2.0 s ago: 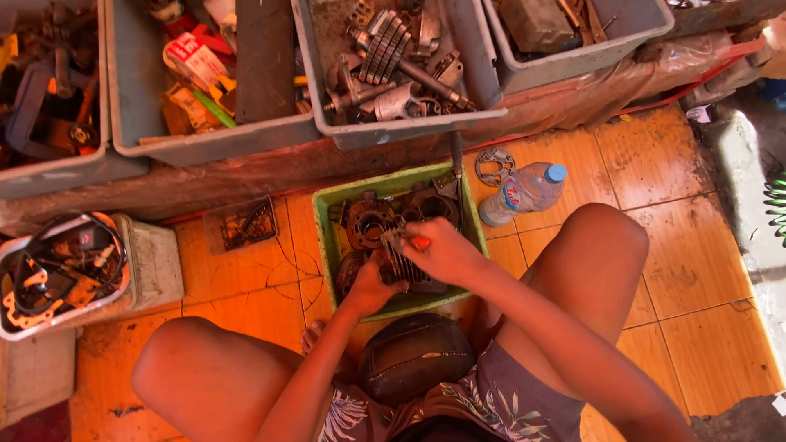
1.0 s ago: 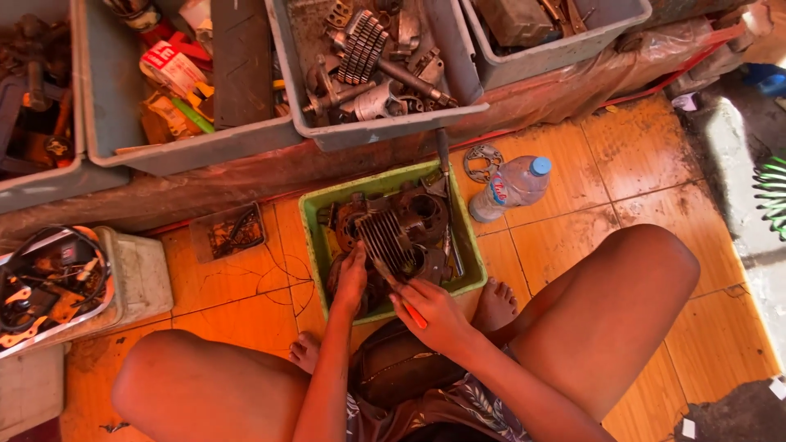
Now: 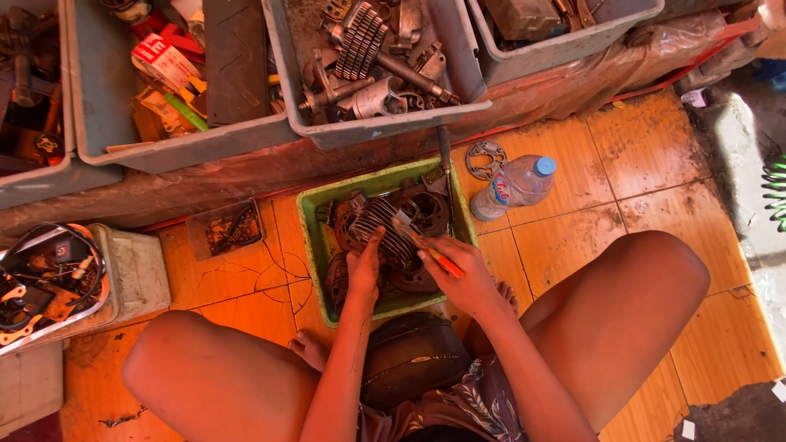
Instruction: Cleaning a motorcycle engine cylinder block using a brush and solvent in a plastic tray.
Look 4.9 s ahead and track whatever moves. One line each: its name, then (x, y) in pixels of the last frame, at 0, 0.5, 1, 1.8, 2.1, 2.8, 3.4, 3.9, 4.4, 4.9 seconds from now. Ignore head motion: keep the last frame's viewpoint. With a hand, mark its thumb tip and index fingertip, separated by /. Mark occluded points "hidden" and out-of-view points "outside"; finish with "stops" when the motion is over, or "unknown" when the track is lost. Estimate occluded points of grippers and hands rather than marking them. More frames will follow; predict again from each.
orange-handled cleaning brush: (429, 248) (430, 245) (432, 212) (425, 226) (422, 226) (408, 205) (400, 200) (415, 196) (415, 185) (413, 184)
left hand: (388, 225)/(365, 245) (376, 221)/(362, 237) (378, 223)/(369, 234) (372, 227)/(368, 230) (367, 231)/(369, 228) (372, 230)/(372, 231) (374, 232)/(370, 235) (376, 226)/(370, 233) (374, 229)/(369, 232) (376, 228)/(360, 237)
right hand: (420, 251)/(418, 237) (427, 243)/(426, 239) (436, 220)/(438, 224) (430, 234)/(444, 238) (428, 235)/(441, 242) (406, 205)/(399, 204) (399, 209)/(399, 208) (411, 200)/(411, 193) (416, 184)/(412, 182) (414, 180)/(410, 176)

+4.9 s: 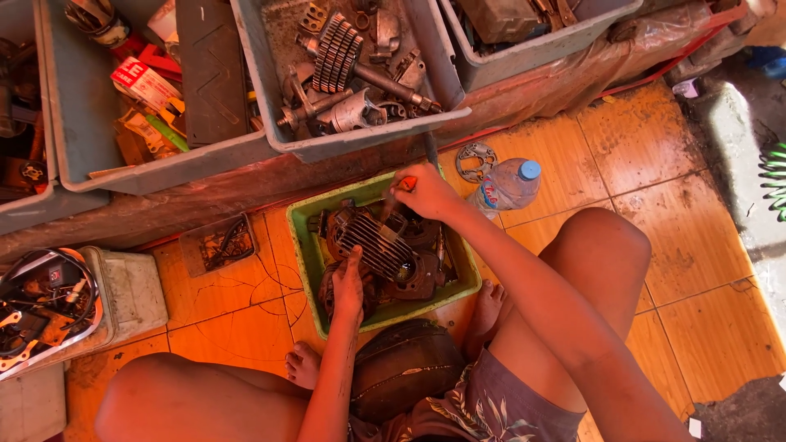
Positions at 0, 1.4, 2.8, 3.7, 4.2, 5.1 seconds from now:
orange-handled cleaning brush: (397, 194) (420, 245) (424, 201) (361, 205) (349, 201) (351, 202)
right hand: (397, 190)/(393, 186) (425, 250)/(424, 249) (420, 204)/(419, 196) (349, 218)/(350, 214) (348, 209)/(334, 187) (350, 209)/(342, 185)

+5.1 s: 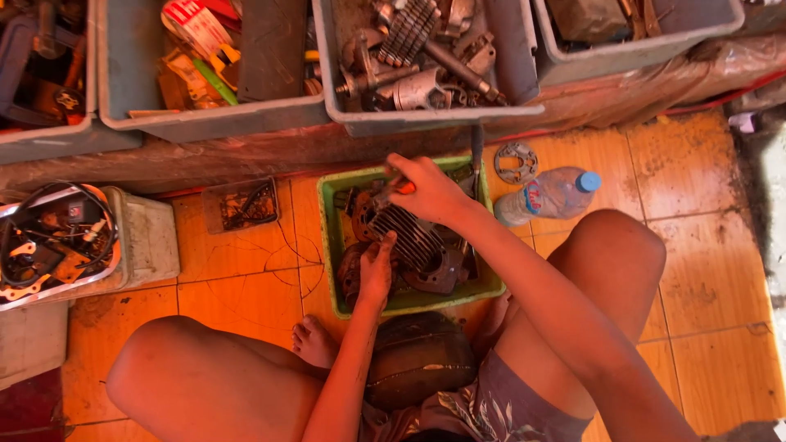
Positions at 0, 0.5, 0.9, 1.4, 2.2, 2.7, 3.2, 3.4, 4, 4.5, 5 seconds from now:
finned engine cylinder block: (407, 237) (407, 235) (406, 237) (411, 241) (427, 260) stops
orange-handled cleaning brush: (393, 189) (406, 189) (439, 203) (430, 201) (412, 266) (432, 217) (399, 227) (398, 227) (399, 233) (393, 241) (388, 236)
left hand: (397, 221)/(379, 236) (397, 226)/(380, 238) (393, 236)/(376, 246) (395, 228)/(370, 242) (372, 253)/(372, 245) (377, 252)/(372, 250) (356, 243)/(366, 242) (354, 248)/(377, 241) (351, 242)/(379, 242) (347, 242)/(364, 239) (354, 236)/(366, 237)
right hand: (392, 196)/(386, 169) (406, 185)/(400, 159) (434, 198)/(444, 203) (419, 202)/(426, 210) (416, 272)/(424, 276) (409, 210)/(413, 204) (395, 228)/(394, 223) (394, 230)/(393, 229) (396, 234)/(396, 236) (394, 245)/(397, 245) (384, 247)/(398, 260)

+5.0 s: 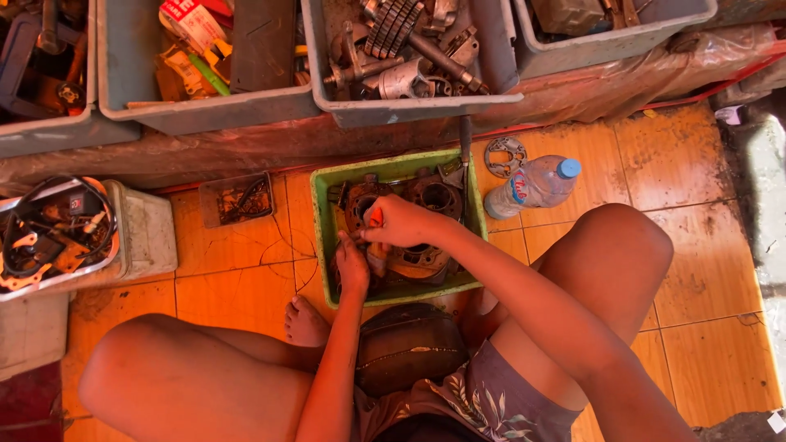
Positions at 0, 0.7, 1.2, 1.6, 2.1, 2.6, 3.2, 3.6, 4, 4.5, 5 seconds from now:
orange-handled cleaning brush: (372, 223) (412, 215) (409, 232) (418, 224) (412, 221) (410, 231) (416, 227) (414, 227) (421, 225) (406, 260) (417, 260)
left hand: (342, 227)/(355, 229) (338, 236)/(364, 232) (338, 234)/(363, 230) (341, 235)/(364, 232) (341, 237)/(366, 234) (362, 236)/(367, 238) (362, 234)/(358, 240) (362, 229)/(350, 237) (357, 229)/(351, 235) stops
right hand: (369, 234)/(383, 246) (406, 215)/(414, 218) (402, 240)/(410, 242) (416, 229)/(421, 227) (411, 226)/(417, 224) (407, 238)/(410, 240) (413, 233)/(420, 233) (410, 236)/(416, 235) (417, 228)/(415, 233) (407, 263)/(427, 270) (416, 264)/(433, 271)

